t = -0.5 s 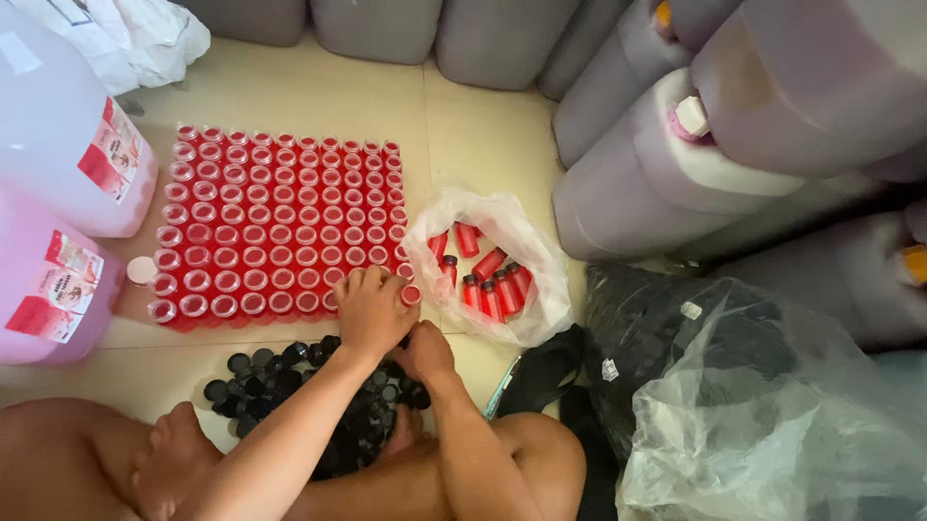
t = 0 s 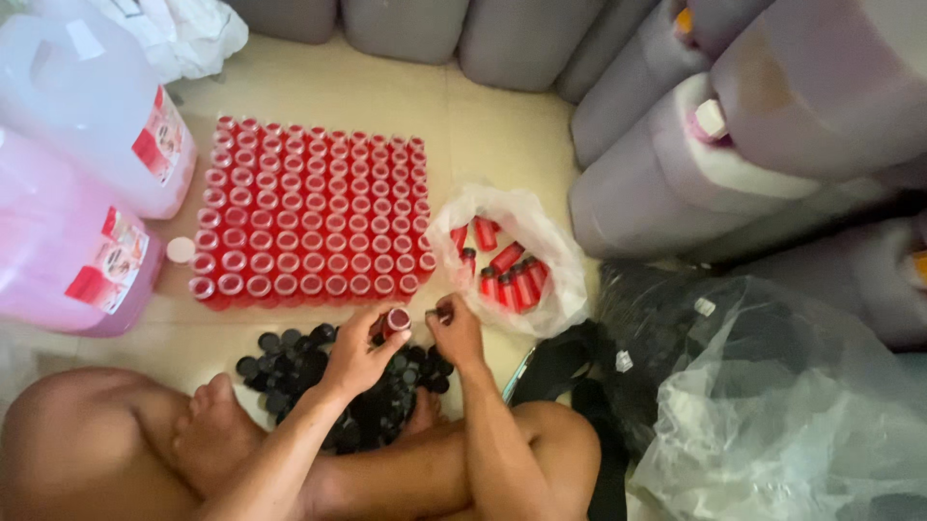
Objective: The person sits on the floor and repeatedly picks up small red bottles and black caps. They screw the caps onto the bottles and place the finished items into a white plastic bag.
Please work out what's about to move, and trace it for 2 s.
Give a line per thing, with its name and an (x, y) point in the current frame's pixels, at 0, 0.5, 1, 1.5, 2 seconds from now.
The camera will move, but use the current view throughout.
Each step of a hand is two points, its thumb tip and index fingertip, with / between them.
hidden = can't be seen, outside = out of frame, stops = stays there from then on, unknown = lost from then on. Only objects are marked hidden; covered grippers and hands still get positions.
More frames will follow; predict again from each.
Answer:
small red bottle: (391, 324) (395, 355) (395, 383) (398, 376) hidden
black bottle cap: (442, 311) (413, 355) (398, 379) (405, 365) hidden
left hand: (405, 330)/(399, 303) (414, 368)/(414, 335) (417, 392)/(425, 366) (409, 379)/(408, 379) (430, 441)/(448, 417)
right hand: (430, 315)/(438, 307) (410, 364)/(405, 338) (407, 389)/(390, 374) (392, 374)/(416, 365) (364, 402)/(397, 399)

